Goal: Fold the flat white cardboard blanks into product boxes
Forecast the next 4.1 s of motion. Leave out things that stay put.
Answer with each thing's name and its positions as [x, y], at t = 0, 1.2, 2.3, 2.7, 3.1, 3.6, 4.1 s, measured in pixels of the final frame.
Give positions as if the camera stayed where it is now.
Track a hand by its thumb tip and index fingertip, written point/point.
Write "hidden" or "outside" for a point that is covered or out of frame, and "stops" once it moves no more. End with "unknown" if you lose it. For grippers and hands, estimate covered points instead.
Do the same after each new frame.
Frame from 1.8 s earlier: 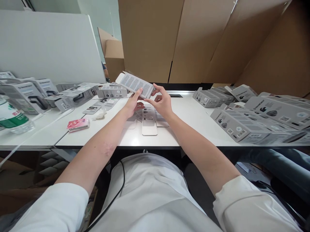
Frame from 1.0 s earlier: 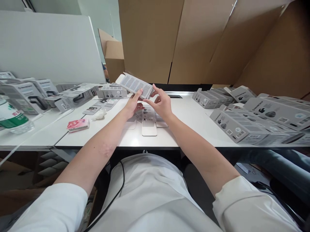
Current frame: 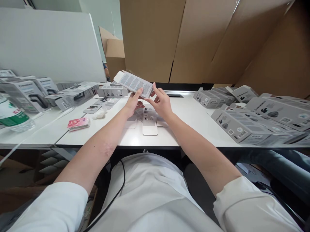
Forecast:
white printed product box: [135, 84] [139, 87] [138, 86] [138, 87] [139, 88] [140, 88] [173, 88]
left hand: [144, 86]/[144, 92] [144, 87]/[145, 95] [144, 88]/[145, 97] [144, 89]/[145, 98] [145, 88]/[145, 98] [149, 91]/[146, 98] [157, 108]/[150, 108]
right hand: [144, 99]/[149, 81] [148, 93]/[151, 92] [144, 99]/[152, 94] [144, 100]/[152, 94] [146, 97]/[153, 93] [142, 102]/[149, 79] [173, 91]/[177, 81]

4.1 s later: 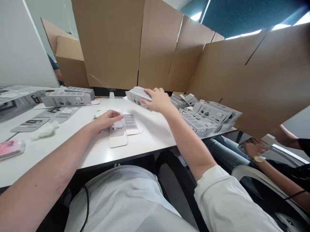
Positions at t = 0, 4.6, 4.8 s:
white printed cardboard box blank: [121, 126] [121, 113] [117, 111]
left hand: [125, 117]/[119, 117] [117, 109]/[114, 113] [110, 106]/[111, 107]
right hand: [140, 100]/[142, 91] [126, 105]/[130, 99] [119, 114]/[126, 98]

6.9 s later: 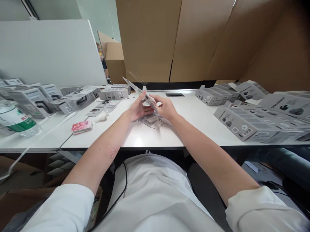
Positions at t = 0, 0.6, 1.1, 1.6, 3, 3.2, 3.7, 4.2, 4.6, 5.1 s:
white printed cardboard box blank: [143, 95] [148, 98] [146, 95] [139, 91] [152, 101] [151, 102] [151, 103] [151, 105] [152, 109] [150, 111]
left hand: [147, 89]/[154, 99] [154, 94]/[157, 102] [154, 94]/[152, 99] [149, 96]/[140, 95] [158, 110]/[153, 106] [157, 105]/[151, 104] [156, 111]/[151, 102] [156, 111]/[153, 104] [153, 102]/[148, 100] [149, 100]/[143, 96]
right hand: [150, 103]/[146, 97] [152, 106]/[146, 98] [153, 106]/[150, 95] [160, 103]/[157, 96] [151, 99]/[155, 98] [151, 100]/[156, 98] [150, 101]/[155, 98] [151, 102]/[155, 99] [150, 105]/[154, 100] [148, 106]/[151, 103]

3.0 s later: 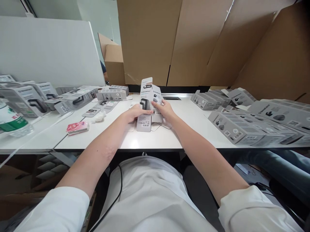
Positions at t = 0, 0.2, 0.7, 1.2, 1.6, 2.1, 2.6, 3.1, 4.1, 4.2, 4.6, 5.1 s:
white printed cardboard box blank: [150, 103] [149, 104] [149, 106] [149, 107] [149, 111] [147, 113] [149, 108] [147, 108] [145, 107] [145, 107] [147, 102] [147, 97]
left hand: [156, 113]/[151, 108] [154, 107]/[149, 106] [154, 113]/[149, 104] [154, 114]/[150, 107] [150, 104]/[145, 102] [147, 102]/[141, 98] [151, 103]/[147, 103] [147, 101]/[143, 102] [140, 88]/[154, 98] [142, 89]/[153, 97] [153, 102]/[150, 102] [147, 95]/[145, 96]
right hand: [149, 101]/[153, 100] [149, 102]/[153, 101] [148, 104]/[153, 101] [149, 104]/[153, 101] [148, 107]/[152, 103] [146, 108]/[148, 105] [149, 105]/[152, 101] [148, 102]/[150, 104] [148, 103]/[147, 94] unknown

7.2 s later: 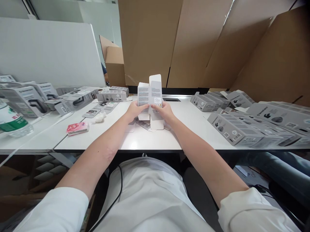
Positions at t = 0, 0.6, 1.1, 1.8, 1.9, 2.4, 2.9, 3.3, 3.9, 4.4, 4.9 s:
white printed cardboard box blank: [150, 101] [151, 100] [150, 104] [150, 104] [150, 105] [150, 109] [151, 107] [151, 108] [145, 101] [143, 100] [143, 98]
left hand: [152, 106]/[148, 103] [152, 106]/[148, 102] [152, 104]/[148, 102] [151, 106]/[148, 103] [152, 106]/[148, 103] [151, 104]/[149, 104] [152, 106]/[148, 105] [151, 109]/[149, 106] [142, 102]/[141, 99] [140, 100]/[139, 98] [140, 93]/[135, 96]
right hand: [149, 105]/[152, 103] [149, 104]/[152, 104] [149, 103]/[151, 104] [148, 106]/[151, 105] [148, 105]/[151, 105] [149, 103]/[150, 104] [149, 105]/[151, 105] [150, 105]/[152, 105] [155, 100]/[152, 100] [150, 104]/[148, 98] [153, 99]/[154, 98]

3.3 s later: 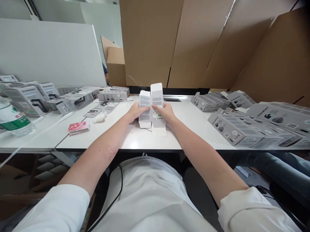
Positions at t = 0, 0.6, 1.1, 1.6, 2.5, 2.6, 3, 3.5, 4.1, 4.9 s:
white printed cardboard box blank: [152, 108] [145, 101] [143, 100] [144, 98] [137, 95] [137, 95] [138, 94] [139, 93] [142, 93] [142, 94]
left hand: [151, 109]/[149, 106] [142, 102]/[142, 99] [141, 101]/[139, 99] [141, 93]/[136, 96] [132, 89]/[136, 95] [130, 88]/[135, 95] [130, 86]/[138, 95] [134, 87]/[141, 95] [140, 90]/[146, 97] [141, 90]/[146, 98]
right hand: [150, 105]/[153, 105] [156, 100]/[153, 100] [150, 104]/[148, 98] [154, 99]/[155, 98] [158, 92]/[153, 101] [156, 95]/[154, 102] [148, 102]/[153, 105] [148, 101]/[153, 108] [149, 101]/[152, 110] [148, 103]/[152, 111]

